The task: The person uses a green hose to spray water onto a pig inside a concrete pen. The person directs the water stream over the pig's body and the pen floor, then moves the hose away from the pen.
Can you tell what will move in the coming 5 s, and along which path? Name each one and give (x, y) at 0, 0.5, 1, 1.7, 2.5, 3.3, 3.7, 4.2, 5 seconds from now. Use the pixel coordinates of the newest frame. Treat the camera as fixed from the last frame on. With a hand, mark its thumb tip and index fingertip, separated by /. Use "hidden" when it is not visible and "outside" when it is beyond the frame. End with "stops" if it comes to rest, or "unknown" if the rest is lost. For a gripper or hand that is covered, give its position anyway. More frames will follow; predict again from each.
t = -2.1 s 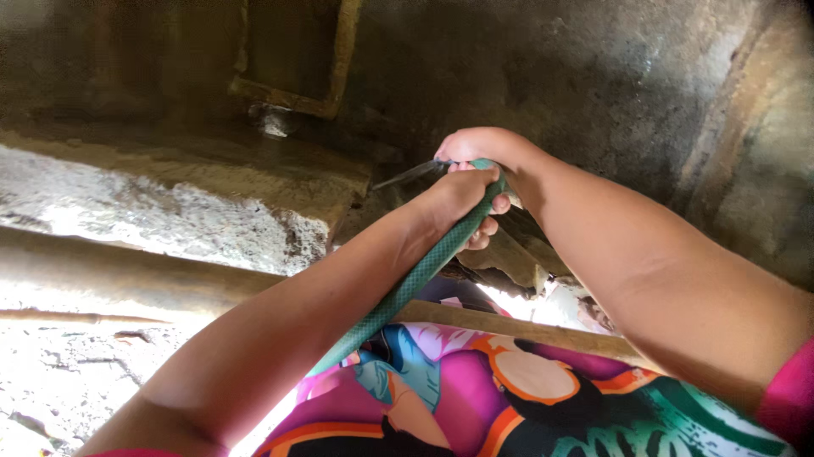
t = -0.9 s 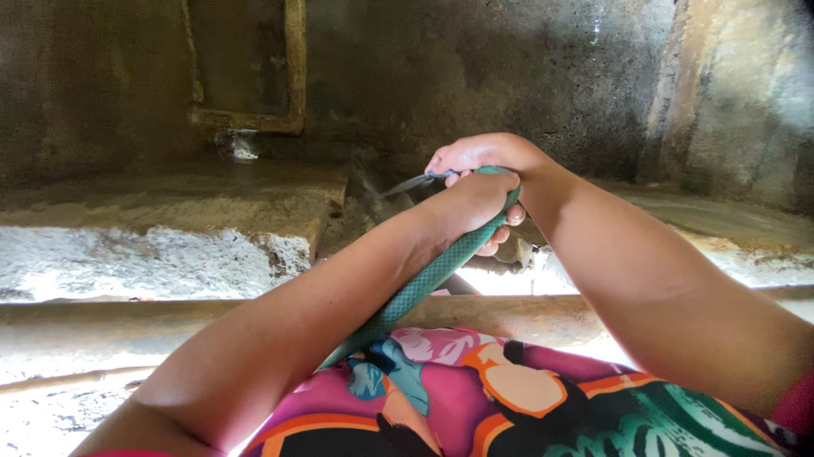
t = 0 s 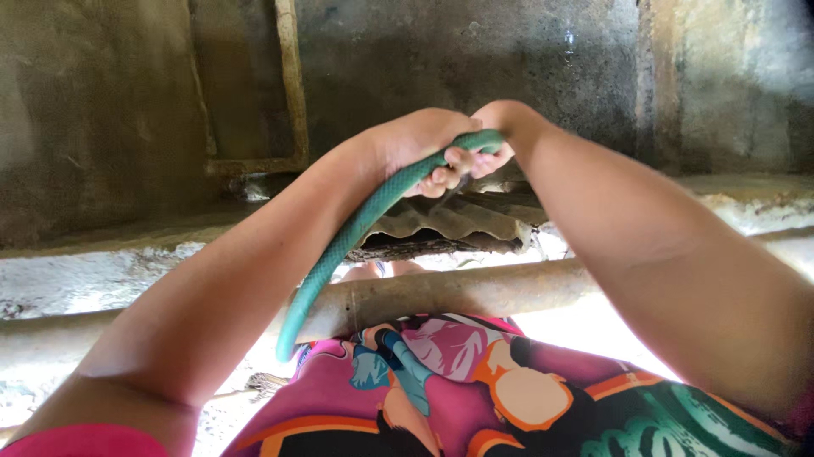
green garden hose: (375, 207) (430, 200) (451, 214) (420, 188) (610, 172) (458, 198) (439, 201) (397, 202) (387, 222)
left hand: (490, 130)/(477, 158) (598, 128)/(577, 160) (614, 165)/(572, 189) (520, 171)/(526, 161) (600, 180)/(625, 160) (574, 158)/(585, 142) (546, 167)/(535, 183) (488, 173)/(497, 175) (463, 190)/(483, 184)
right hand: (463, 154)/(472, 163) (576, 166)/(583, 153) (554, 118)/(561, 121) (499, 88)/(507, 90) (690, 127)/(685, 134) (647, 150)/(639, 141) (603, 184)/(594, 167) (546, 188)/(539, 177) (533, 195)/(527, 187)

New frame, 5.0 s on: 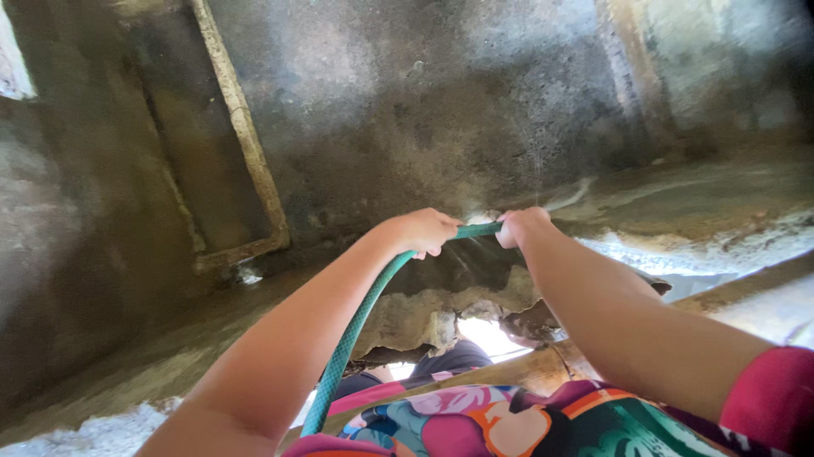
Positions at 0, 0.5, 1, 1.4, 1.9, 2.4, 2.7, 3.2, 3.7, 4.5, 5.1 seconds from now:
green garden hose: (382, 279) (492, 233) (514, 225) (534, 199) (521, 154) (563, 182) (595, 183) (567, 113) (558, 137) (545, 189) (511, 170)
left hand: (443, 242)/(465, 226) (472, 239)/(480, 231) (490, 233)/(499, 219) (507, 211)/(515, 196) (477, 180)/(496, 151) (535, 197)/(541, 182) (565, 197)/(578, 179) (538, 135)/(543, 117) (533, 156)/(540, 138) (526, 209)/(532, 199) (490, 194)/(493, 179)
right hand: (535, 209)/(527, 201) (545, 242)/(549, 237) (577, 235)/(584, 228) (603, 202)/(614, 196) (579, 134)/(591, 128) (631, 174)/(644, 172) (665, 182)/(678, 182) (661, 38)/(648, 50) (649, 86)/(637, 91) (616, 154)/(606, 156) (576, 119)/(565, 121)

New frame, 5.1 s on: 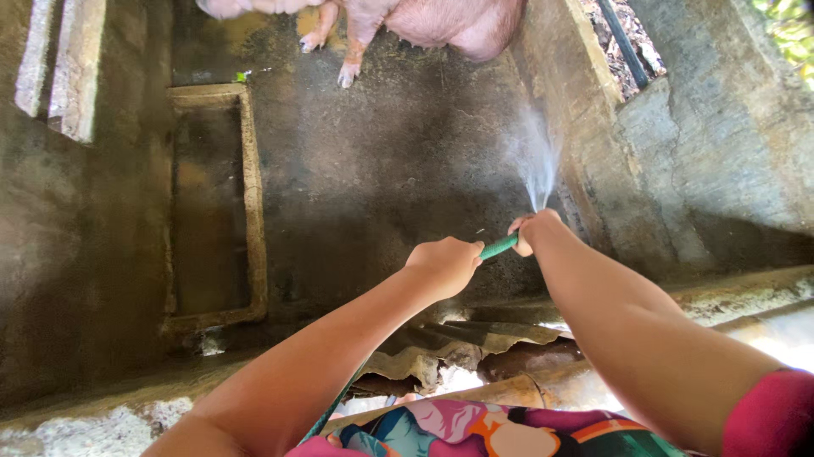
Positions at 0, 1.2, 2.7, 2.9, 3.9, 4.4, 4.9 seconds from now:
green garden hose: (492, 249) (494, 256) (475, 201) (474, 197) (461, 212) (481, 227) (503, 220)
left hand: (476, 259)/(479, 249) (479, 269)/(483, 257) (454, 220)/(457, 206) (455, 220)/(452, 207) (439, 232)/(440, 222) (459, 248)/(464, 233) (486, 242)/(489, 227)
right hand: (544, 218)/(536, 217) (538, 224)/(535, 224) (515, 155)/(508, 158) (501, 151)/(500, 154) (501, 162)/(493, 169) (523, 183)/(519, 186) (538, 171)/(535, 174)

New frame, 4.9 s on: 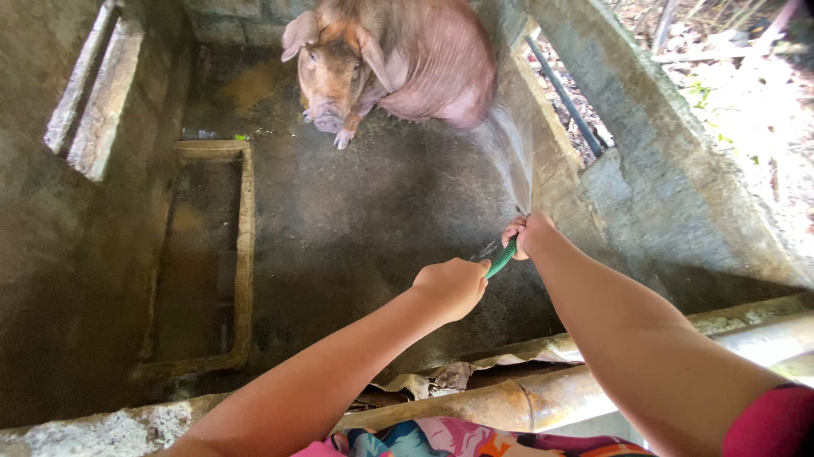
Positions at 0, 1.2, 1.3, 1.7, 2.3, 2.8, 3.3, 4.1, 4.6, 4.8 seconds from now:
green garden hose: (497, 263) (410, 321) (404, 317) (394, 327) (392, 346) (387, 354) (388, 350) (394, 355) (403, 357) (401, 359)
left hand: (481, 281)/(484, 267) (476, 279)/(480, 259) (463, 269)/(476, 259) (444, 288)/(455, 274) (445, 304)/(457, 289) (436, 307)/(446, 289) (432, 308)/(443, 291) (441, 316)/(453, 300) (450, 327)/(461, 310) (447, 330)/(457, 312)
right hand: (530, 218)/(527, 220) (519, 212)/(517, 217) (505, 206)/(504, 208) (497, 221)/(490, 227) (491, 230)/(484, 237) (476, 227)/(472, 234) (483, 232)/(478, 238) (492, 243)/(487, 247) (507, 258)/(502, 262) (506, 259)/(501, 263)

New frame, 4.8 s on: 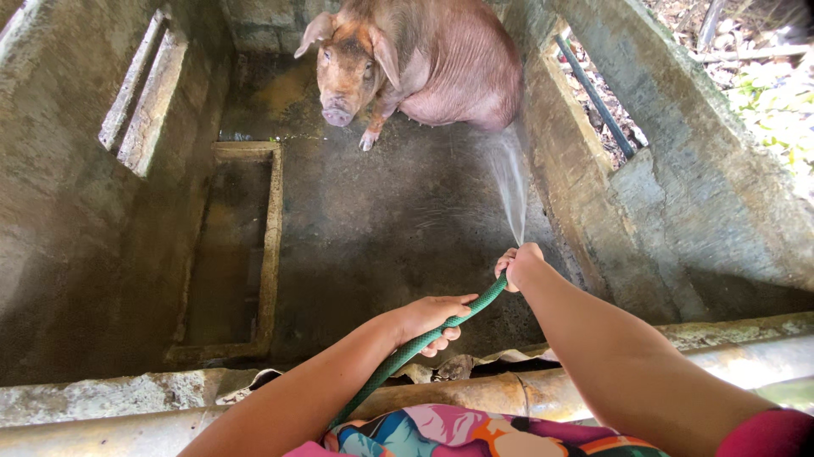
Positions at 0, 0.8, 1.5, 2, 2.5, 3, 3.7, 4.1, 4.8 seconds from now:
green garden hose: (420, 343) (364, 325) (272, 268) (266, 230) (277, 246) (293, 251) (317, 266) (315, 271) (321, 274)
left hand: (467, 311)/(476, 297) (401, 283)/(416, 271) (271, 221)/(291, 202) (259, 181)/(279, 164) (267, 198)/(287, 182) (284, 203)/(303, 187) (319, 208)/(335, 196) (318, 213)/(333, 198) (325, 217)/(339, 203)
right hand: (526, 252)/(521, 254) (447, 218)/(446, 220) (333, 133)/(329, 139) (316, 93)/(316, 102) (322, 122)/(318, 126) (344, 129)/(339, 136) (369, 131)/(366, 139) (365, 133)/(362, 143) (368, 139)/(364, 149)

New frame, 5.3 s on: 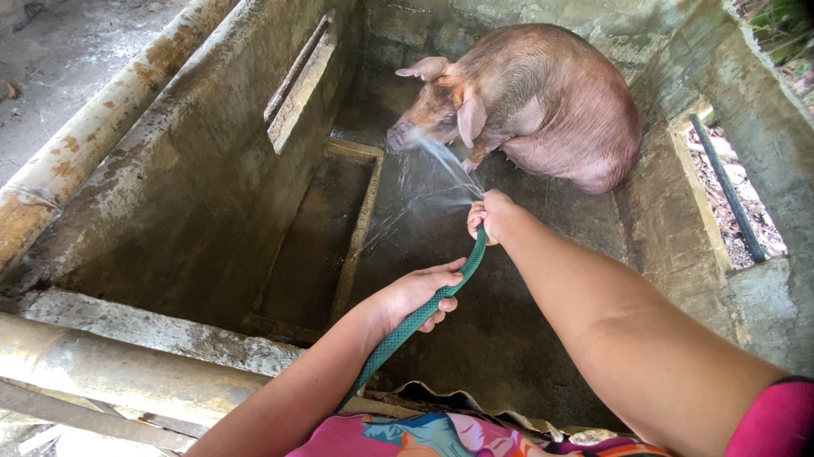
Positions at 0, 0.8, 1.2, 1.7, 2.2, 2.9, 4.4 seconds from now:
green garden hose: (417, 319) (418, 320) (417, 319) (419, 328) (420, 331) (420, 336) (409, 326)
left hand: (459, 276)/(466, 260) (463, 277)/(467, 262) (463, 279)/(470, 265) (464, 294)/(475, 281) (469, 299)/(480, 289) (470, 304)/(478, 294) (450, 289)/(459, 272)
right hand: (488, 192)/(486, 203) (486, 195)/(486, 205) (487, 197)/(487, 207) (508, 225)/(503, 232) (517, 236)/(515, 239) (520, 245)/(515, 248) (485, 208)/(483, 214)

